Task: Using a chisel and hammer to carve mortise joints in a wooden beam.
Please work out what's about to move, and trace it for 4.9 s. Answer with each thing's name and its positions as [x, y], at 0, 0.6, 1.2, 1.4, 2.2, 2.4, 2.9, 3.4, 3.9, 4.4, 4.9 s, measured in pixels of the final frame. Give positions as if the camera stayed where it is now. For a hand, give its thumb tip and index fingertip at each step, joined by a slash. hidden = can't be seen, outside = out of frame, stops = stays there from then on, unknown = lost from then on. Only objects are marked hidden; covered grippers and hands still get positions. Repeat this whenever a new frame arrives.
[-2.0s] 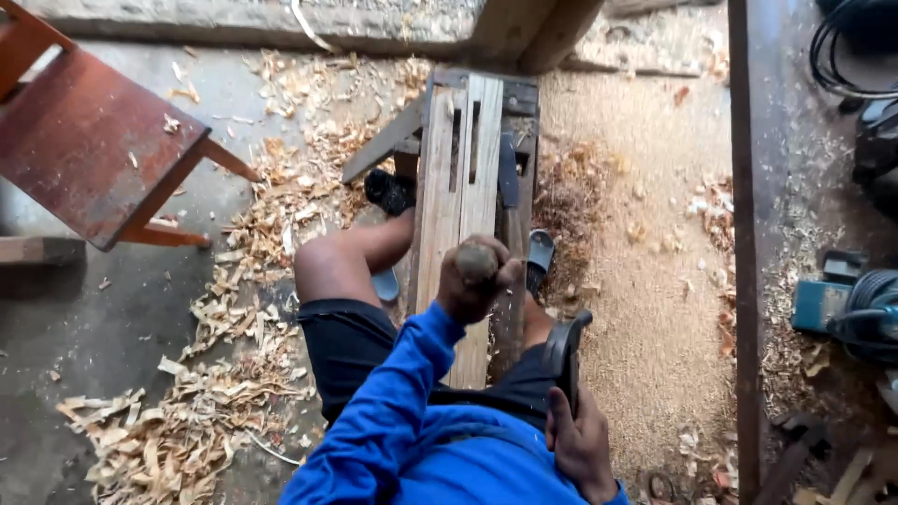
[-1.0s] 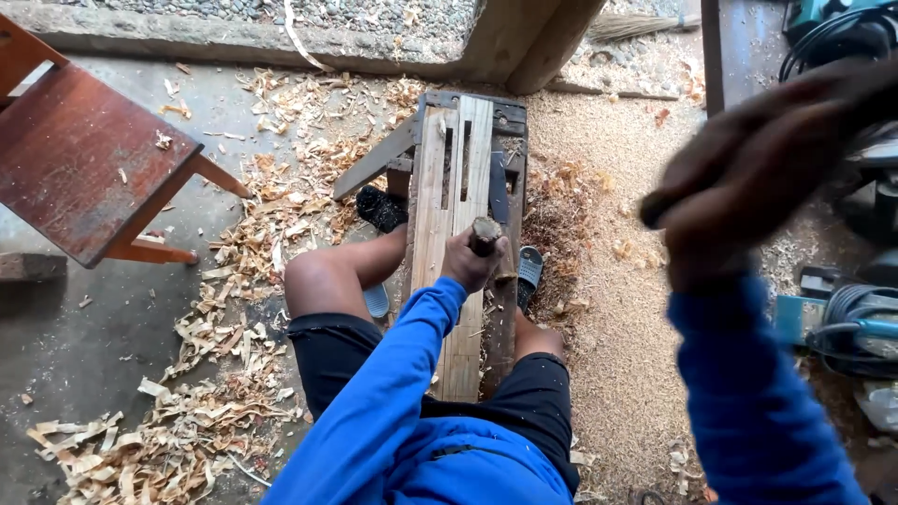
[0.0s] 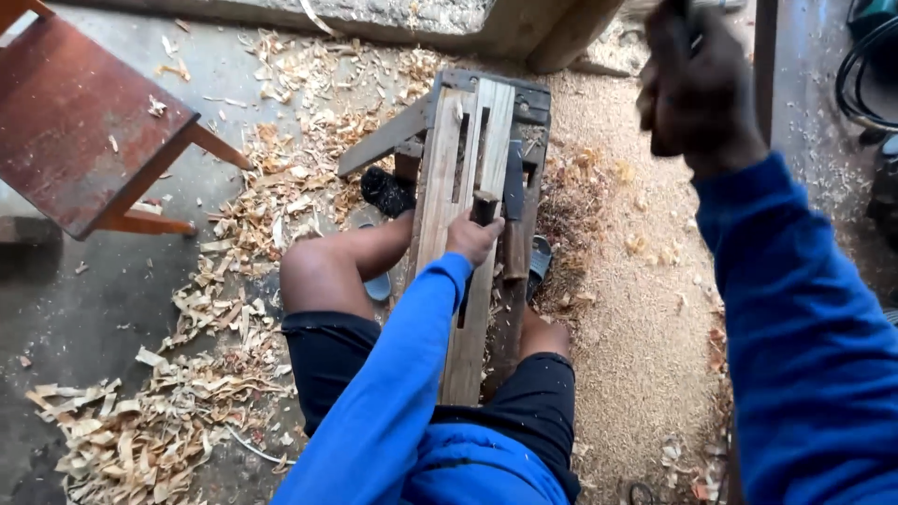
narrow chisel with round wooden handle: [478, 224] [477, 397] [476, 282] [485, 290] [486, 281] [489, 273] [485, 243] [477, 237] [479, 235] [488, 350] [481, 290]
claw hammer with black handle: [683, 28] [563, 309] [585, 386] [575, 386] [539, 303] [652, 261] [537, 244] [507, 236] [509, 228] [574, 322] [645, 372]
left hand: [502, 221]/[489, 219] [505, 429]/[506, 417] [512, 276]/[497, 279] [520, 286]/[508, 283] [513, 282]/[506, 270] [515, 274]/[508, 264] [509, 247]/[504, 241] [504, 234]/[498, 223] [504, 237]/[499, 235] [524, 352]/[511, 345] [513, 294]/[500, 293]
right hand: [654, 13]/[654, 36] [552, 331]/[560, 347] [580, 400]/[565, 387] [571, 404]/[556, 389] [526, 332]/[548, 328] [640, 331]/[639, 306] [538, 273]/[560, 283] [507, 252]/[528, 239] [502, 249]/[522, 251] [562, 344]/[558, 347] [624, 415]/[613, 364]

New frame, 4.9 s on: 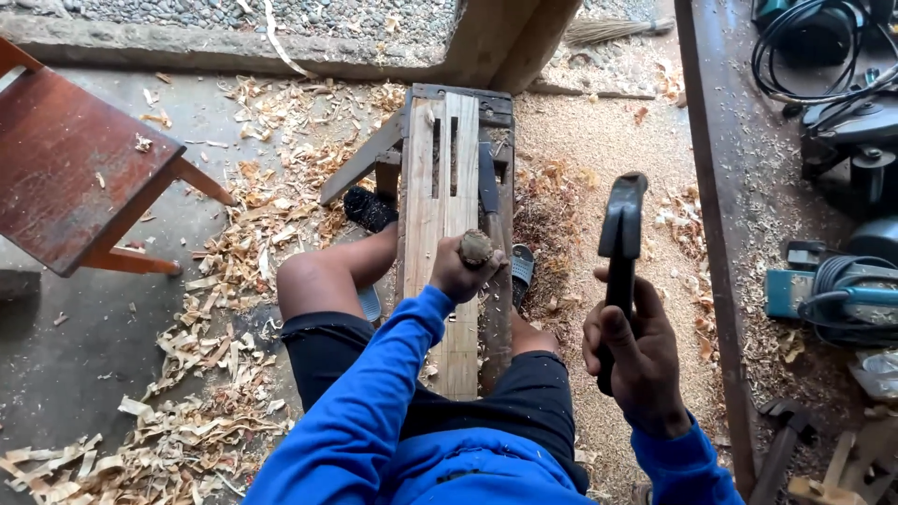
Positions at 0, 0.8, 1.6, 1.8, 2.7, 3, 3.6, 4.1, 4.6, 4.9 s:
narrow chisel with round wooden handle: [470, 257] [479, 233] [467, 223] [481, 276] [469, 272] [470, 271] [475, 352] [467, 231] [468, 230] [475, 223]
claw hammer with black handle: [620, 274] [735, 97] [500, 206] [522, 222] [729, 280] [587, 223] [561, 318] [650, 227] [509, 199] [646, 39]
left hand: [500, 255]/[489, 258] [504, 233]/[497, 231] [493, 220]/[488, 218] [504, 285]/[497, 281] [494, 267]/[484, 265] [501, 276]/[487, 263] [503, 352]/[491, 353] [488, 226]/[480, 227] [494, 221]/[487, 223] [497, 222]/[491, 221]
right hand: [607, 311]/[593, 279] [705, 150]/[689, 145] [498, 226]/[520, 224] [511, 241]/[532, 246] [661, 326]/[649, 279] [574, 269]/[589, 274] [548, 347]/[555, 363] [633, 254]/[618, 261] [508, 207]/[527, 214] outside/[618, 34]

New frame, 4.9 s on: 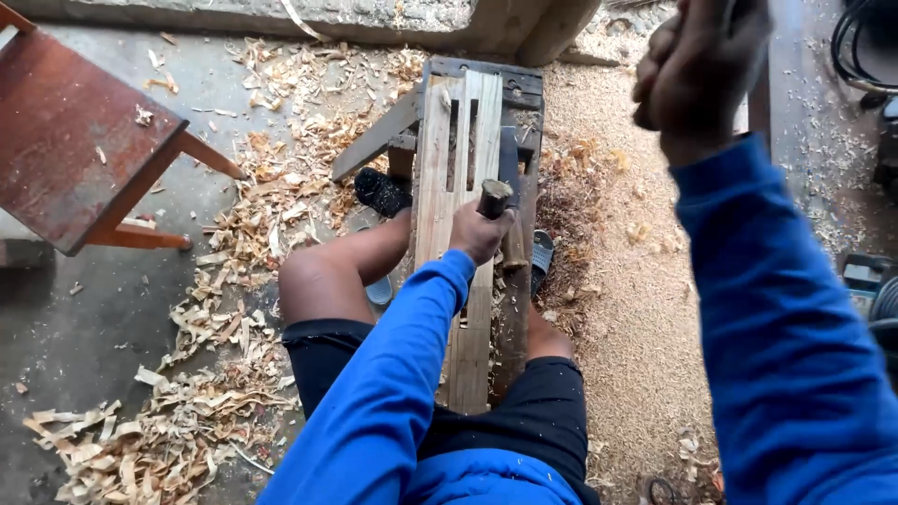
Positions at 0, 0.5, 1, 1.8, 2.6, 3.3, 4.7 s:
narrow chisel with round wooden handle: [488, 212] [490, 213] [492, 323] [486, 215] [471, 211] [481, 215] [489, 242]
claw hammer with black handle: [723, 21] [673, 12] [565, 226] [635, 6] [631, 88] [547, 162] [535, 222]
left hand: [512, 213]/[506, 211] [512, 211]/[506, 210] [523, 328]/[513, 312] [508, 215]/[502, 217] [496, 208]/[488, 220] [501, 217]/[496, 216] [508, 242]/[498, 247]
right hand: outside/[686, 10] [641, 38]/[619, 80] [563, 247]/[562, 239] [601, 10]/[603, 44] [621, 109]/[614, 100] [544, 179]/[562, 189] [542, 253]/[545, 238]

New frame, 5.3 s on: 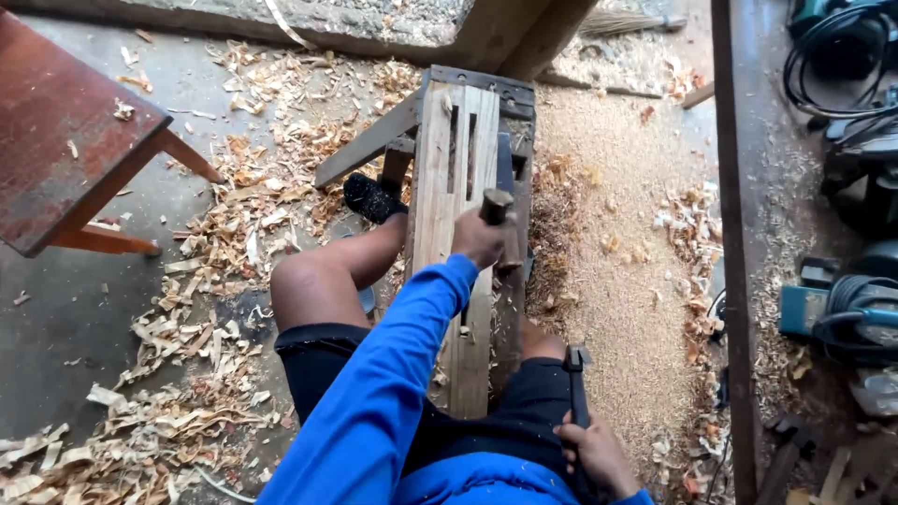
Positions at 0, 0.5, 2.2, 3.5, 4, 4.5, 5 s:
narrow chisel with round wooden handle: [490, 220] [494, 307] [525, 281] [497, 316] [490, 289] [506, 400] [497, 394]
claw hammer with black handle: [578, 401] [565, 429] [566, 428] [585, 374] [570, 355] [573, 413] [573, 399]
left hand: [514, 212]/[507, 220] [538, 314]/[520, 321] [567, 291]/[554, 285] [532, 327]/[528, 316] [526, 299]/[520, 289] [558, 433]/[543, 426] [550, 421]/[531, 413]
right hand: [558, 427]/[566, 421] [537, 453]/[548, 446] [542, 441]/[549, 439] [581, 405]/[598, 396] [564, 381]/[574, 374] [566, 415]/[552, 431] [563, 408]/[553, 424]

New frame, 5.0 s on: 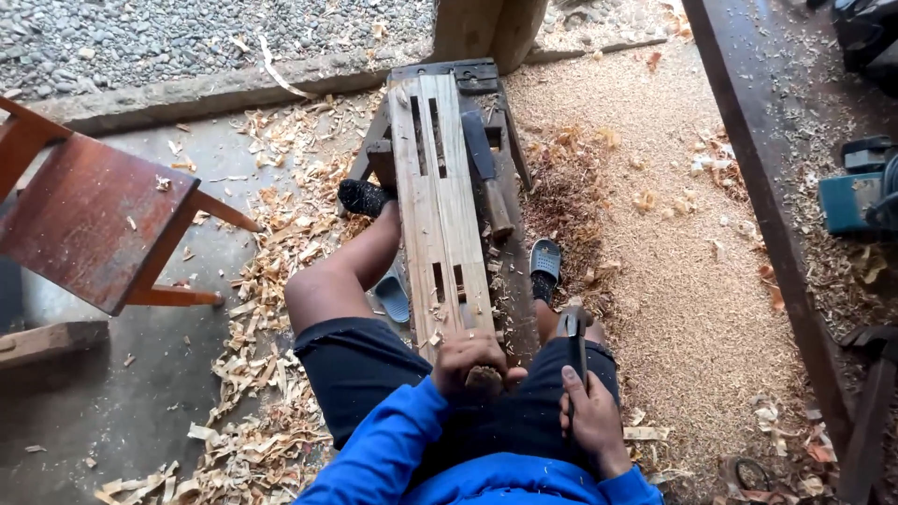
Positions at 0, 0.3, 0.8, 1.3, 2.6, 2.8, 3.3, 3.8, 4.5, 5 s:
narrow chisel with round wooden handle: [474, 356] [486, 356] [484, 345] [473, 358] [493, 361] [486, 351] [476, 356] [476, 356] [435, 210] [444, 199]
claw hammer with black handle: [577, 358] [655, 416] [633, 472] [591, 388] [556, 380] [521, 379] [510, 380] [506, 378] [578, 371] [561, 385]
left hand: [523, 367]/[501, 363] [526, 368]/[507, 363] [517, 361]/[502, 355] [516, 378]/[498, 376] [511, 405]/[525, 403] [503, 394]/[519, 389] [458, 331]/[473, 320] [440, 244]/[429, 222] [466, 205]/[454, 197] [465, 197]/[452, 191]
right hand: [567, 368]/[565, 388] [599, 439]/[596, 428] [560, 452]/[552, 432] [573, 410]/[577, 415] [535, 392]/[539, 405] [496, 402]/[513, 402] [483, 413]/[513, 404] [485, 413]/[506, 402] [559, 374]/[549, 386] [544, 386]/[538, 401]

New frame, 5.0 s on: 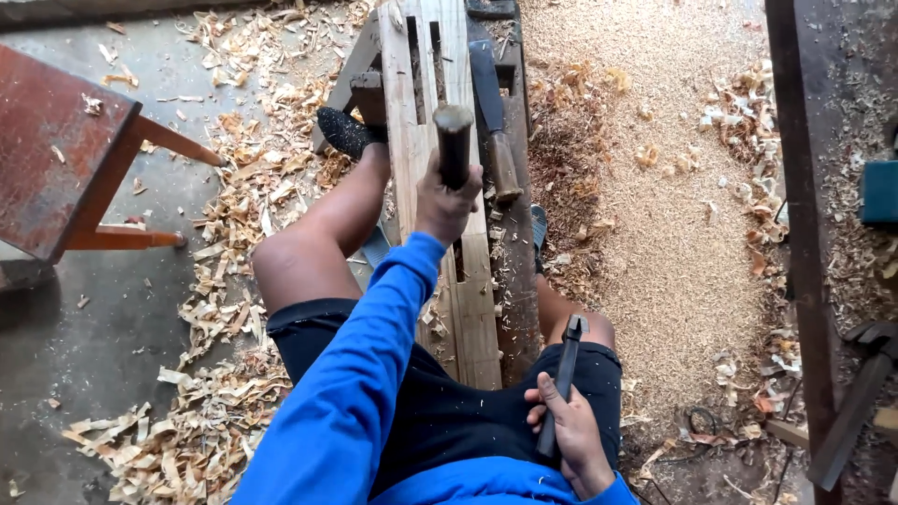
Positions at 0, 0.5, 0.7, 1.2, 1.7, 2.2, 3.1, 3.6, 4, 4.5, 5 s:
narrow chisel with round wooden handle: [452, 161] [451, 174] [456, 167] [452, 134] [442, 152] [392, 241] [431, 164] [450, 207] [453, 216] [445, 247] [453, 306]
claw hammer with black handle: [563, 379] [560, 400] [555, 398] [561, 370] [554, 361] [551, 360] [553, 358] [550, 357] [552, 358] [547, 354] [541, 352]
left hand: [483, 173]/[466, 162] [471, 189]/[453, 188] [476, 173]/[450, 170] [462, 122]/[427, 79] [476, 162]/[466, 134] [459, 259]/[466, 249] [510, 197]/[521, 180] [521, 199]/[490, 179] [495, 193]/[471, 185] [483, 222]/[461, 197] [490, 266]/[471, 271]
right hand: [546, 380]/[537, 391] [544, 379]/[533, 396] [542, 384]/[530, 401] [544, 368]/[537, 384] [545, 354]/[535, 369] [543, 353]/[535, 368] [543, 349]/[537, 366] [542, 347]/[537, 364] [543, 350]/[538, 367] [538, 348]/[533, 365] [530, 348]/[531, 372]

